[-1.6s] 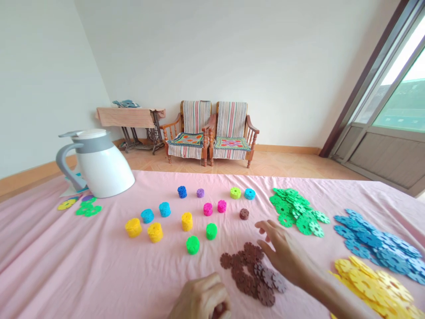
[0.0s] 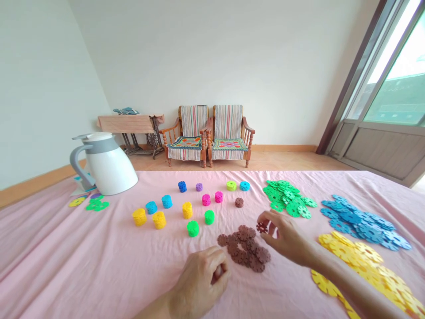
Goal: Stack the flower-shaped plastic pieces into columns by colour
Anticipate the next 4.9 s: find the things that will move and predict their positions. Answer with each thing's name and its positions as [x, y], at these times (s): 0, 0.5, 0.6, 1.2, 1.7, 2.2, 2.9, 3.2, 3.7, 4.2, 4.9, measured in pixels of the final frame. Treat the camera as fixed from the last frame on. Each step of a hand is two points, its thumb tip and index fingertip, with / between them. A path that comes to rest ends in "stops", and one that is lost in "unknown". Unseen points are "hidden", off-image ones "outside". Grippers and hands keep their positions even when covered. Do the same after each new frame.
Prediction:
brown flower-shaped piece: [262, 228] [250, 193] [249, 195] [241, 197] [238, 199] stops
brown flower-shaped piece: hidden hidden hidden hidden hidden [243, 230] [238, 227] [236, 226] [234, 220] [231, 223] [229, 225]
right hand: [264, 232]/[260, 229] [244, 194]/[245, 193] [243, 197]/[244, 194] [239, 201]/[240, 198] [239, 202]/[239, 199] [245, 212]/[244, 212] [242, 223]/[236, 220] [245, 230]/[236, 226] [238, 224]/[234, 221] [239, 222]/[233, 223] [238, 229]/[230, 224]

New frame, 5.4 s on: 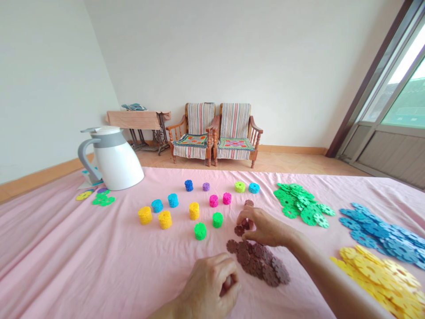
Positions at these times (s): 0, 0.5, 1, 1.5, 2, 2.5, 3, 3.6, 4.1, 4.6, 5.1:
brown flower-shaped piece: [239, 230] [239, 231] [235, 231] [236, 231] [253, 198] [250, 200] stops
right hand: [247, 236]/[241, 230] [246, 234]/[240, 230] [246, 235]/[237, 234] [244, 233]/[238, 235] [250, 200]/[251, 197] [249, 204]/[249, 199] [249, 204]/[249, 201] [253, 199]/[252, 197] [253, 227]/[246, 223] [252, 228]/[247, 225] [251, 225]/[245, 232]

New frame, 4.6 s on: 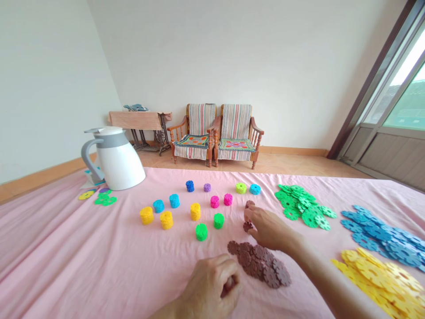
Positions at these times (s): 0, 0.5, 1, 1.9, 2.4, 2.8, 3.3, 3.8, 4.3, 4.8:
brown flower-shaped piece: [248, 226] [243, 225] [255, 204] [257, 196] [251, 201] stops
brown flower-shaped piece: [263, 241] [263, 241] [263, 241] [263, 241] [263, 241] [263, 241] [263, 241] [263, 233] [261, 200] [251, 203]
right hand: [253, 229]/[248, 226] [252, 227]/[246, 233] [257, 206]/[252, 202] [256, 200]/[256, 196] [252, 205]/[251, 199] [252, 205]/[251, 201] [263, 220]/[260, 218] [267, 238]/[264, 237] [260, 202]/[258, 198] [254, 202]/[254, 199]

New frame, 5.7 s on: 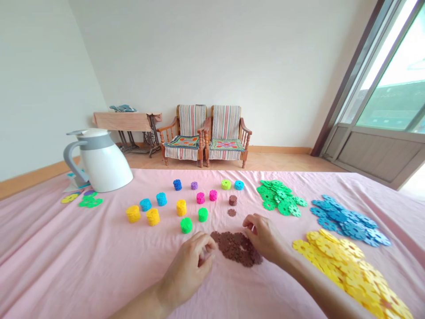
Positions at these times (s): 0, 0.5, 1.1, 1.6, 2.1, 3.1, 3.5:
brown flower-shaped piece: [232, 212] [232, 212] [232, 212] [232, 212] [232, 212] [232, 212] [229, 201]
brown flower-shaped piece: [216, 237] [216, 237] [218, 232] [231, 194] stops
left hand: [208, 256]/[216, 256] [210, 243]/[217, 236] [217, 238]/[221, 232] [231, 198]/[232, 195] [234, 198]/[233, 194] [233, 215]/[231, 213] [230, 204]/[230, 204]

